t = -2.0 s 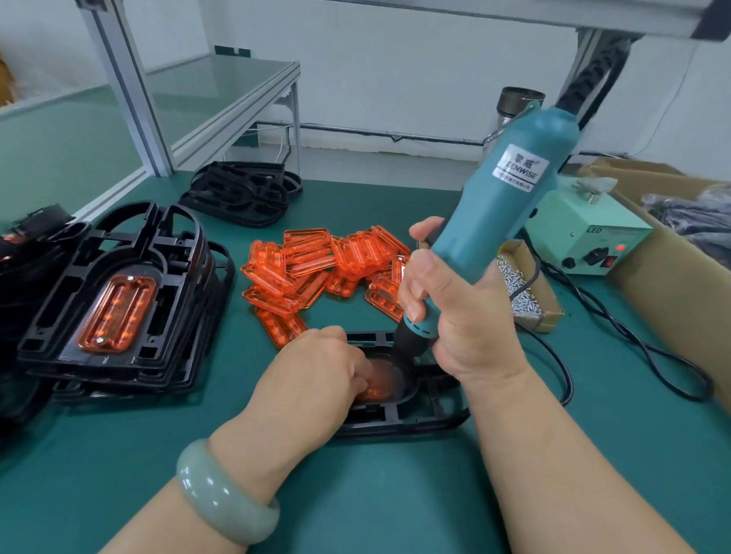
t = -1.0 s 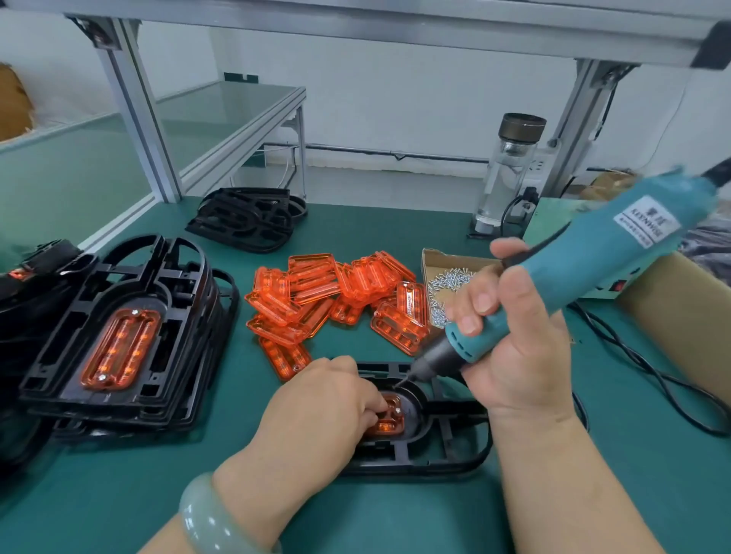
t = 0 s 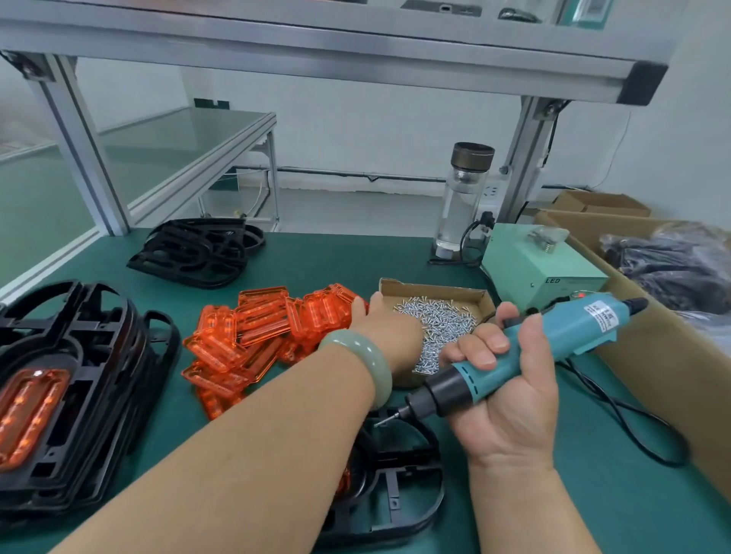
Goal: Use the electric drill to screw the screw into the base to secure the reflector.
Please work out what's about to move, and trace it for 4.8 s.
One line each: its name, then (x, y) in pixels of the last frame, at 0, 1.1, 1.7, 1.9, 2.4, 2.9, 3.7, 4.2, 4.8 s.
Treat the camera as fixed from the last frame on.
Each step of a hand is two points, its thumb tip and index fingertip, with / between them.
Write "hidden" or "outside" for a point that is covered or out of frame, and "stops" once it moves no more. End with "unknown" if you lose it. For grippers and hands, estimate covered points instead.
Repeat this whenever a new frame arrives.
teal electric screwdriver: (520, 354) (512, 359) (512, 359) (511, 362) (492, 377) (498, 382) (497, 384) (495, 385) (501, 386)
left hand: (391, 355)/(407, 342) (421, 309)/(423, 311) (366, 322)/(369, 306) (305, 353)/(308, 345) (275, 397)/(289, 406) (325, 418)/(348, 410) (337, 406)/(350, 410) (334, 399)/(349, 438) (336, 415)/(348, 423)
right hand: (530, 314)/(505, 311) (538, 303)/(502, 311) (530, 316)/(502, 317) (532, 318)/(502, 319) (515, 325)/(491, 337) (529, 334)/(498, 340) (524, 338)/(494, 339) (520, 339)/(493, 340) (528, 341)/(499, 346)

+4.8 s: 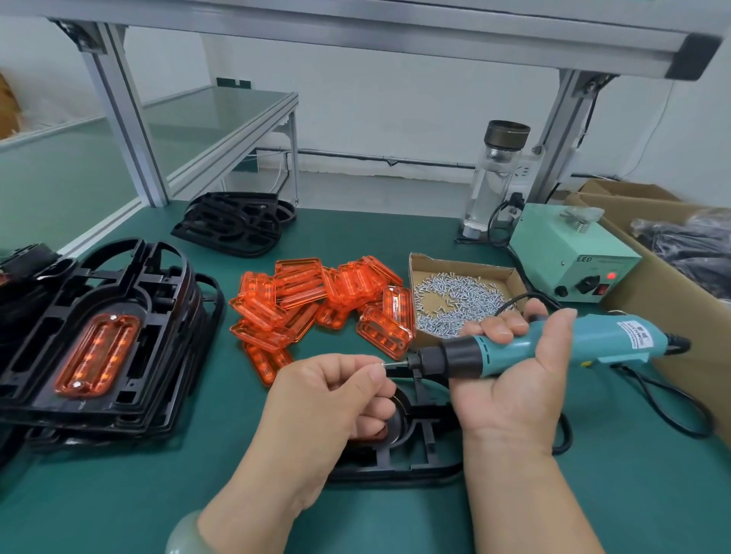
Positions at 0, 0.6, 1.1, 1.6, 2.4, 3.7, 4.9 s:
teal electric screwdriver: (537, 346) (536, 347) (533, 350) (494, 322) (455, 299) (371, 261) (384, 263)
black base with orange reflector: (394, 432) (394, 432) (375, 427) (368, 428) (361, 433) stops
small silver screw: (386, 366) (377, 365) (380, 369) (348, 391) (336, 409) (323, 414) (323, 414)
left hand: (378, 367)/(391, 371) (373, 366)/(378, 346) (328, 413)/(331, 378) (322, 411)/(328, 376) (332, 426)/(329, 388) (343, 427)/(348, 388) (342, 433)/(341, 409)
right hand: (566, 303)/(536, 309) (563, 304)/(536, 310) (552, 301)/(530, 311) (483, 271)/(471, 291) (413, 266)/(414, 287) (309, 285)/(310, 268) (315, 287)/(316, 275)

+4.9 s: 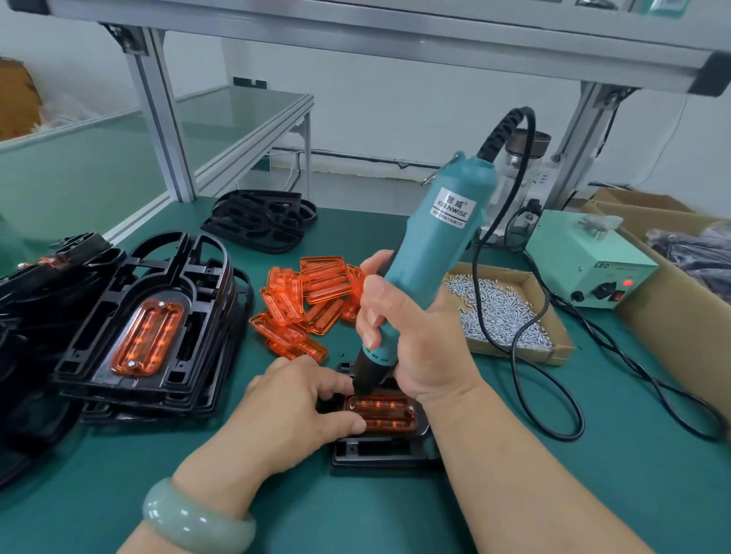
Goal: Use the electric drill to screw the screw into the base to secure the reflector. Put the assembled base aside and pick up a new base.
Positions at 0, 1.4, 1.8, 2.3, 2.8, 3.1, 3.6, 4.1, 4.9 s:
teal electric screwdriver: (425, 260) (559, 332) (563, 333) (567, 334) (564, 336) (557, 332) (555, 334) (551, 335) (544, 334)
black base with orange reflector: (396, 420) (427, 417) (427, 417) (436, 417) (364, 299) (225, 244) (164, 265) (166, 272) (166, 273)
left hand: (371, 420)/(374, 396) (355, 388)/(357, 360) (443, 465)/(444, 338) (439, 463)/(452, 360) (401, 354)/(364, 255) (275, 278)/(205, 212) (216, 270)/(135, 231) (221, 286)/(128, 235) (218, 269)/(137, 221)
right hand: (360, 280)/(360, 269) (591, 293)/(555, 290) (598, 298)/(563, 295) (602, 297)/(563, 293) (599, 296)/(565, 297) (599, 298)/(559, 294) (591, 299)/(551, 294) (586, 296)/(546, 294) (575, 294)/(539, 295)

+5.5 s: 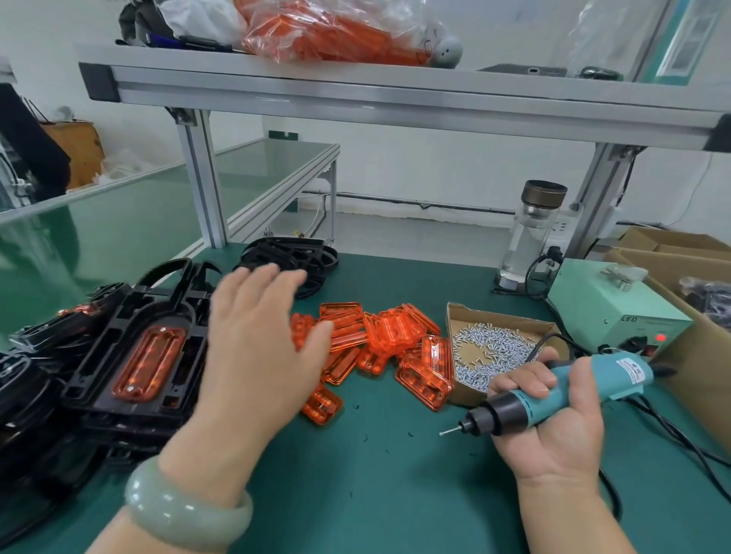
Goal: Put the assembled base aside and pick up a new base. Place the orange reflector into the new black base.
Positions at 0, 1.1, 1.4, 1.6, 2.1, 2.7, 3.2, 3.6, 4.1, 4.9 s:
teal electric screwdriver: (560, 394) (531, 372) (532, 374) (537, 375) (562, 389) (570, 392) (570, 389) (581, 390) (585, 391) (572, 389)
black plastic base: (286, 263) (287, 264) (295, 275) (301, 273) (378, 326) (397, 380) (397, 393) (393, 406) (421, 480) (424, 482)
left hand: (325, 321)/(298, 268) (329, 293)/(311, 288) (302, 303)/(310, 307) (304, 290)/(309, 279) (392, 388)/(396, 390) (379, 376)/(389, 361) (387, 349)/(415, 337) (391, 360)/(395, 334) (412, 424)/(413, 387) (331, 339)/(335, 313)
right hand: (595, 360)/(553, 352) (565, 346)/(528, 338) (563, 346)/(527, 339) (565, 343)/(528, 340) (589, 348)/(552, 346) (603, 354)/(563, 350) (589, 350)/(561, 350) (616, 352)/(578, 348) (619, 356)/(579, 348) (609, 357)/(565, 348)

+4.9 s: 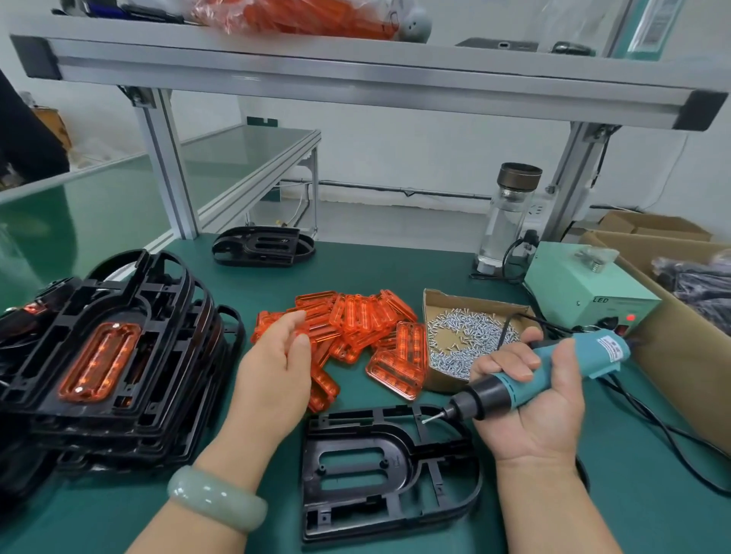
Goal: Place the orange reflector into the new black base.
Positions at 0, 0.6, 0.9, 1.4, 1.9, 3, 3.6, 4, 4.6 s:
orange reflector: (320, 391) (326, 391) (331, 335) (385, 396) (385, 409) (372, 474) (370, 477) (365, 467) (398, 454)
left hand: (300, 330)/(304, 303) (322, 380)/(337, 352) (335, 325)/(340, 323) (350, 349)/(409, 376) (366, 374)/(407, 385) (375, 430)/(374, 441) (361, 431)/(361, 430) (342, 437)/(350, 432) (363, 408)/(359, 396)
right hand: (574, 340)/(535, 332) (558, 335)/(530, 337) (558, 334)/(530, 336) (563, 336)/(534, 337) stops

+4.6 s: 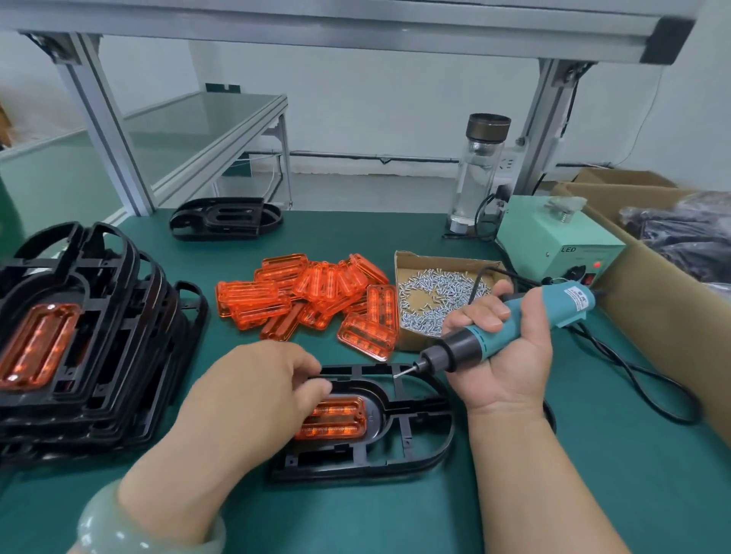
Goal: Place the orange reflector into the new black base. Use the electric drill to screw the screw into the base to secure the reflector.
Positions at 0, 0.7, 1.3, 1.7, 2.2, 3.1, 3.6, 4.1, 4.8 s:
teal electric screwdriver: (511, 326) (506, 325) (504, 324) (505, 325) (501, 327) (494, 328) (475, 329) (482, 327) (482, 324)
small silver screw: hidden hidden hidden hidden (365, 289) hidden hidden (339, 351) (345, 355)
left hand: (331, 373)/(328, 362) (425, 322)/(440, 332) (444, 275)/(450, 277) (418, 257)/(435, 258) (357, 276)/(370, 273) (307, 352)/(331, 336) (314, 346)/(322, 329) (322, 353)/(340, 349) (335, 348)/(345, 366)
right hand: (530, 284)/(504, 287) (524, 283)/(499, 284) (524, 283)/(495, 285) (524, 283)/(499, 285) (524, 280)/(496, 285) (509, 284)/(489, 292) (493, 284)/(476, 297) (501, 297)/(480, 298) (493, 277)/(476, 284)

